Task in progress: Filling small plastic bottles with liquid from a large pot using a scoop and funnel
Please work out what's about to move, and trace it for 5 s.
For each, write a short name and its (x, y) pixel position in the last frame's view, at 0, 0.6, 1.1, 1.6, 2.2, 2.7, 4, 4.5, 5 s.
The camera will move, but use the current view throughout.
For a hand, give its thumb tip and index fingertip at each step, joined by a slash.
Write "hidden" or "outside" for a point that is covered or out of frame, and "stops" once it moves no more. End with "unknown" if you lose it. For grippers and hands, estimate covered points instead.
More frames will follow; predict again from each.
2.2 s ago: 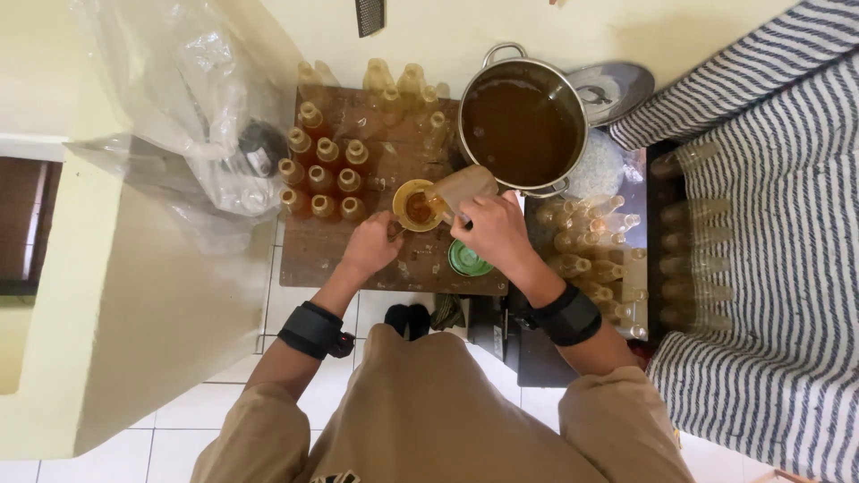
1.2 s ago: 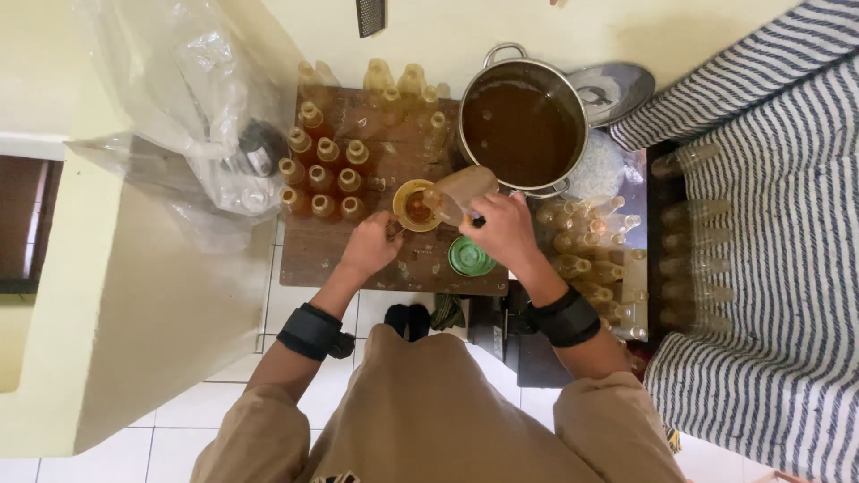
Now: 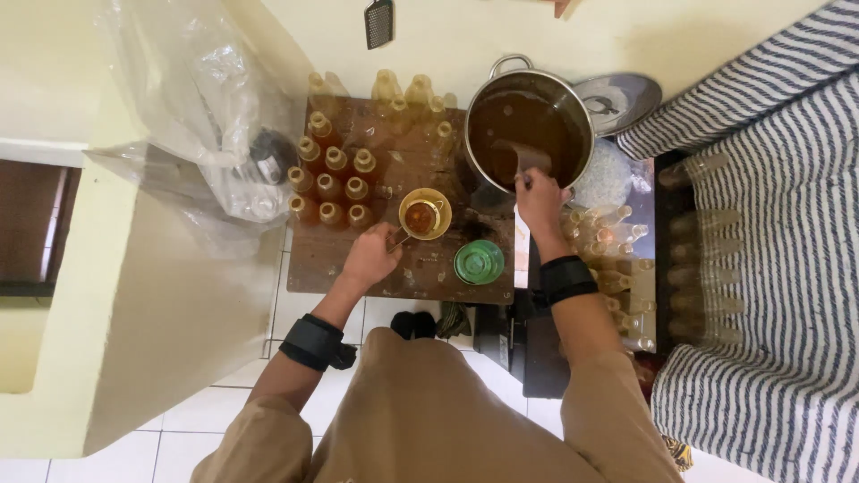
clear plastic measuring scoop: (529, 162) (532, 153) (530, 153) (525, 155) (479, 192) (467, 205) (476, 213) (467, 217) (470, 219)
right hand: (518, 177)/(524, 180) (542, 172)/(547, 175) (535, 173)/(542, 175) (557, 172)/(551, 179) (514, 197)/(522, 200) (474, 220)/(486, 212) (506, 223)/(503, 231) (491, 228)/(485, 229) (492, 234)/(496, 234)

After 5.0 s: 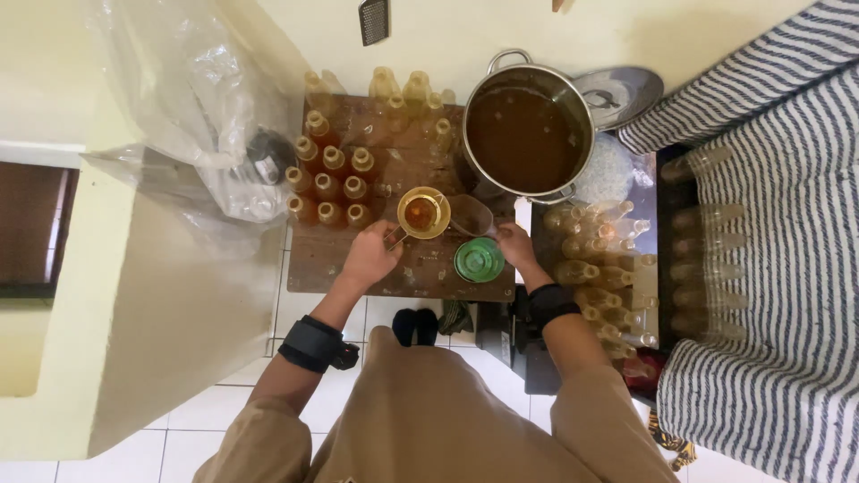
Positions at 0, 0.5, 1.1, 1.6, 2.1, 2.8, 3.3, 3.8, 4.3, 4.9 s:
small wire-handled strainer: (420, 213) (428, 203) (437, 201) (436, 201) (430, 209) (429, 205) (429, 208) (470, 197) (463, 208) (462, 207)
left hand: (399, 245)/(395, 230) (409, 237)/(401, 221) (429, 240)/(416, 223) (407, 240)/(405, 228) (408, 246)/(393, 198) (412, 242)/(399, 193) (412, 243)/(400, 195) (411, 244)/(396, 193) (411, 249)/(396, 196) (410, 255)/(396, 199)
right hand: (492, 229)/(497, 229) (454, 234)/(455, 234) (430, 227)/(426, 230) (451, 230)/(445, 228) (454, 234)/(450, 230) (460, 230)/(451, 224) (460, 231)/(452, 225) (494, 220)/(488, 215) (489, 220)/(485, 218) (487, 218)/(486, 211)

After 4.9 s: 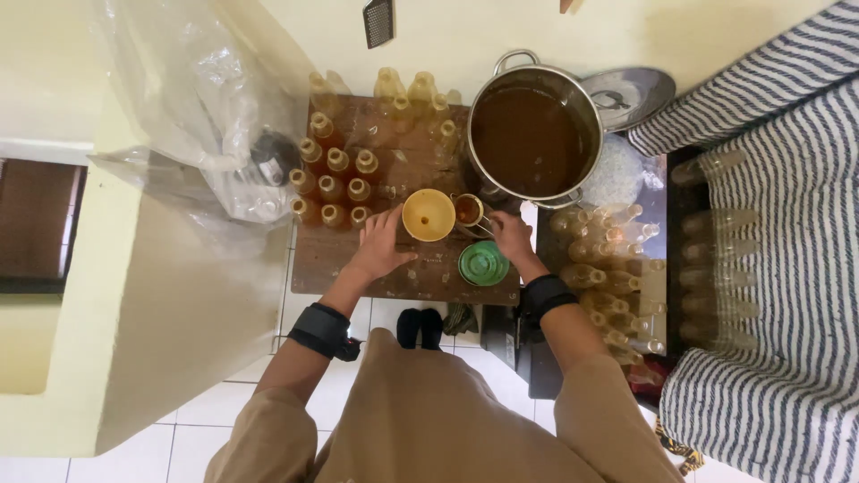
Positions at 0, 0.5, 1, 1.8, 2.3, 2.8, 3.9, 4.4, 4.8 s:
yellow funnel: (428, 215) (426, 213) (478, 210) (495, 219) (491, 218) (495, 198) stops
small plastic bottle: hidden hidden (425, 222) (425, 219) (415, 226) (412, 221) (367, 119) (356, 131) (356, 128)
left hand: (414, 258)/(400, 203) (399, 250)/(395, 206) (406, 246)/(397, 206) (424, 230)/(424, 207) (417, 234)/(414, 217) (415, 226)/(408, 211) (338, 160)/(321, 137) stops
right hand: (492, 222)/(491, 214) (438, 239)/(456, 190) (470, 236)/(491, 194) (484, 244)/(509, 209) (488, 244)/(516, 211) (414, 235)/(417, 209) (358, 118)/(367, 100) (342, 130)/(352, 118) (339, 126)/(354, 111)

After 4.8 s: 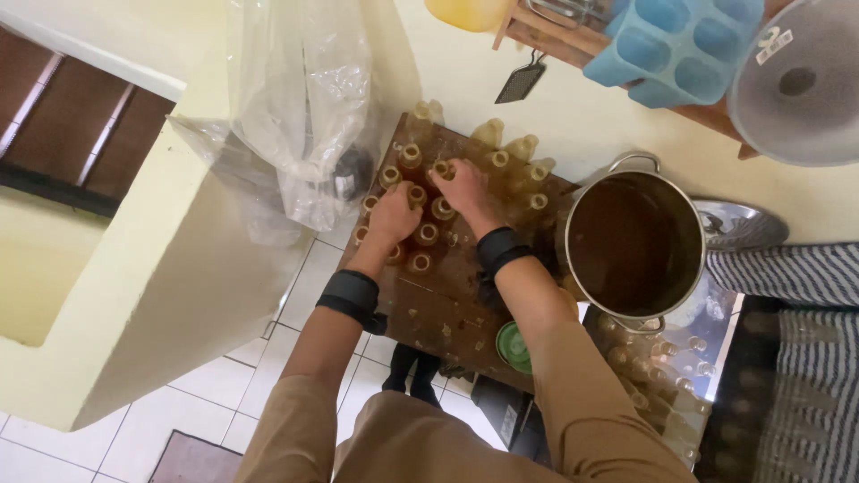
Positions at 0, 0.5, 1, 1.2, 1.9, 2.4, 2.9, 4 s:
small wire-handled strainer: (547, 307) (547, 307) (547, 307) (547, 307) (547, 307) (547, 307) (547, 307) (531, 291)
yellow funnel: (570, 288) (570, 288) (570, 288) (570, 288) (570, 288) (565, 321) (584, 325) (525, 317)
small plastic bottle: (420, 121) (424, 115) (426, 130) (438, 123) (476, 267) (491, 305) (487, 293) hidden
left hand: (417, 208)/(409, 182) (414, 171)/(403, 148) (413, 177)/(403, 155) (417, 180)/(406, 152) (489, 289)/(497, 257) (510, 333)/(516, 304) (504, 321)/(508, 294) (491, 309)/(496, 289)
right hand: (431, 174)/(449, 161) (426, 126)/(432, 95) (431, 133)/(434, 123) (435, 129)/(444, 109) (496, 294)/(521, 267) (542, 339)/(601, 315) (562, 343)/(612, 325) (555, 342)/(558, 336)

